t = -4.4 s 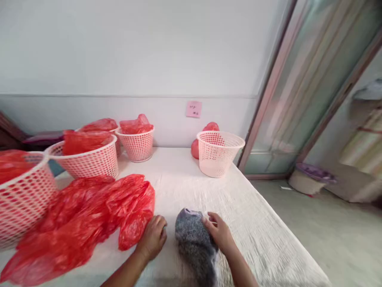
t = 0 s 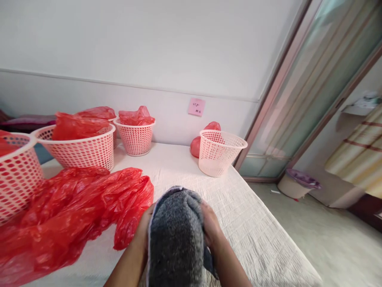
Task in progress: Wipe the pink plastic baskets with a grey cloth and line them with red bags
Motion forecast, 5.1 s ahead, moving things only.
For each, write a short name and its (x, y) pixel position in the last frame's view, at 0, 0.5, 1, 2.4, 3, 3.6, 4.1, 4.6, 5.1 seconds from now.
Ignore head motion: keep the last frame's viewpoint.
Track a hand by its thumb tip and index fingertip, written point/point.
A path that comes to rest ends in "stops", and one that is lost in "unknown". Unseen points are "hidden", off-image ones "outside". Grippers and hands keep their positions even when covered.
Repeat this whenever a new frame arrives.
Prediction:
grey cloth: (177, 238) (205, 221) (194, 223) (199, 229) (205, 228) (207, 251) (204, 250) (204, 252) (201, 254)
left hand: (167, 207)/(170, 211) (168, 216)/(174, 227) (193, 235)/(184, 215) (174, 235)/(169, 242) (182, 225)/(179, 227) (189, 257)/(195, 238) (188, 229)/(181, 223) (177, 239)/(181, 229) (163, 232)/(167, 225)
right hand: (186, 208)/(180, 208) (222, 200)/(219, 206) (210, 202)/(203, 202) (230, 220)/(233, 224) (230, 224)/(228, 224) (223, 232)/(229, 242) (220, 223)/(217, 218) (231, 231)/(226, 228) (223, 221)/(218, 218)

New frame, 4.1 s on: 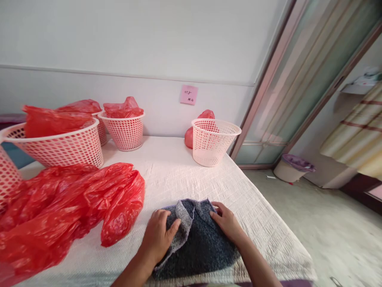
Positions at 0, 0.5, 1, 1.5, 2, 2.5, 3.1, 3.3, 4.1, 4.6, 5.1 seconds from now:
grey cloth: (196, 240) (196, 242) (193, 244) (190, 244) (195, 237) (195, 239) (196, 237) (199, 239) (195, 240) (171, 247) (174, 245)
left hand: (178, 221)/(173, 215) (167, 231)/(172, 221) (153, 226)/(158, 218) (157, 214)/(162, 204) (194, 262)/(198, 249) (200, 279)/(199, 261) (200, 268)/(201, 268) (192, 246)/(197, 232) (184, 228)/(180, 211) (157, 213)/(162, 209) (150, 214)/(158, 218)
right hand: (212, 212)/(210, 207) (223, 219)/(218, 217) (215, 210)/(210, 208) (216, 208)/(213, 203) (219, 212)/(223, 217) (215, 213)/(222, 220) (221, 216)/(223, 219) (220, 212)/(224, 218) (215, 209)/(216, 217) (171, 229)/(171, 232) (185, 214)/(186, 219)

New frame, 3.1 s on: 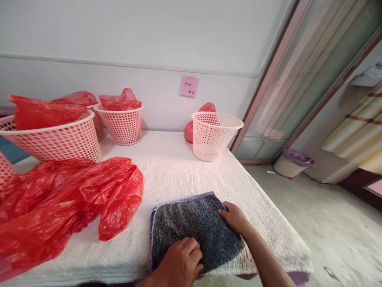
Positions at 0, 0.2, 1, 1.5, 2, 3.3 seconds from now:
grey cloth: (195, 230) (198, 233) (194, 234) (169, 241) (172, 239) (174, 240)
left hand: (198, 261)/(200, 261) (191, 239)/(196, 226) (183, 222)/(179, 206) (155, 207)/(160, 204) (147, 209)/(156, 212) (162, 223)/(168, 213)
right hand: (220, 210)/(222, 213) (219, 206)/(223, 212) (214, 204)/(215, 211) (169, 224)/(170, 227) (183, 208)/(185, 214) (178, 216)/(180, 220)

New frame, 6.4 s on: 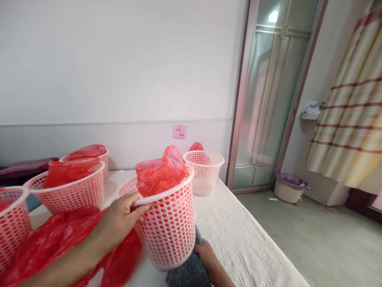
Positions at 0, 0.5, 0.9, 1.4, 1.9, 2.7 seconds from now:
grey cloth: (191, 269) (199, 264) (197, 271) outside stops
pink plastic basket: (164, 221) (144, 260) (142, 270) outside (135, 277) outside
red plastic bag: (161, 175) (152, 206) (156, 219) (156, 219) (147, 232) (141, 223)
left hand: (150, 204)/(144, 212) (127, 257)/(120, 270) outside/(126, 286) outside outside outside/(123, 275)
right hand: (196, 246)/(190, 243) (210, 253)/(208, 251) (207, 251)/(211, 246) (175, 246)/(176, 204) (130, 257)/(129, 222) (147, 175)/(155, 176)

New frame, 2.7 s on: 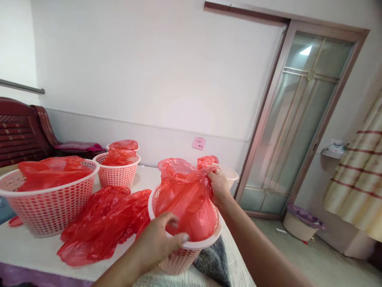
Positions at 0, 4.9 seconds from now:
red plastic bag: (187, 199) (229, 200)
right hand: (203, 169)/(206, 171) (223, 213)/(227, 202)

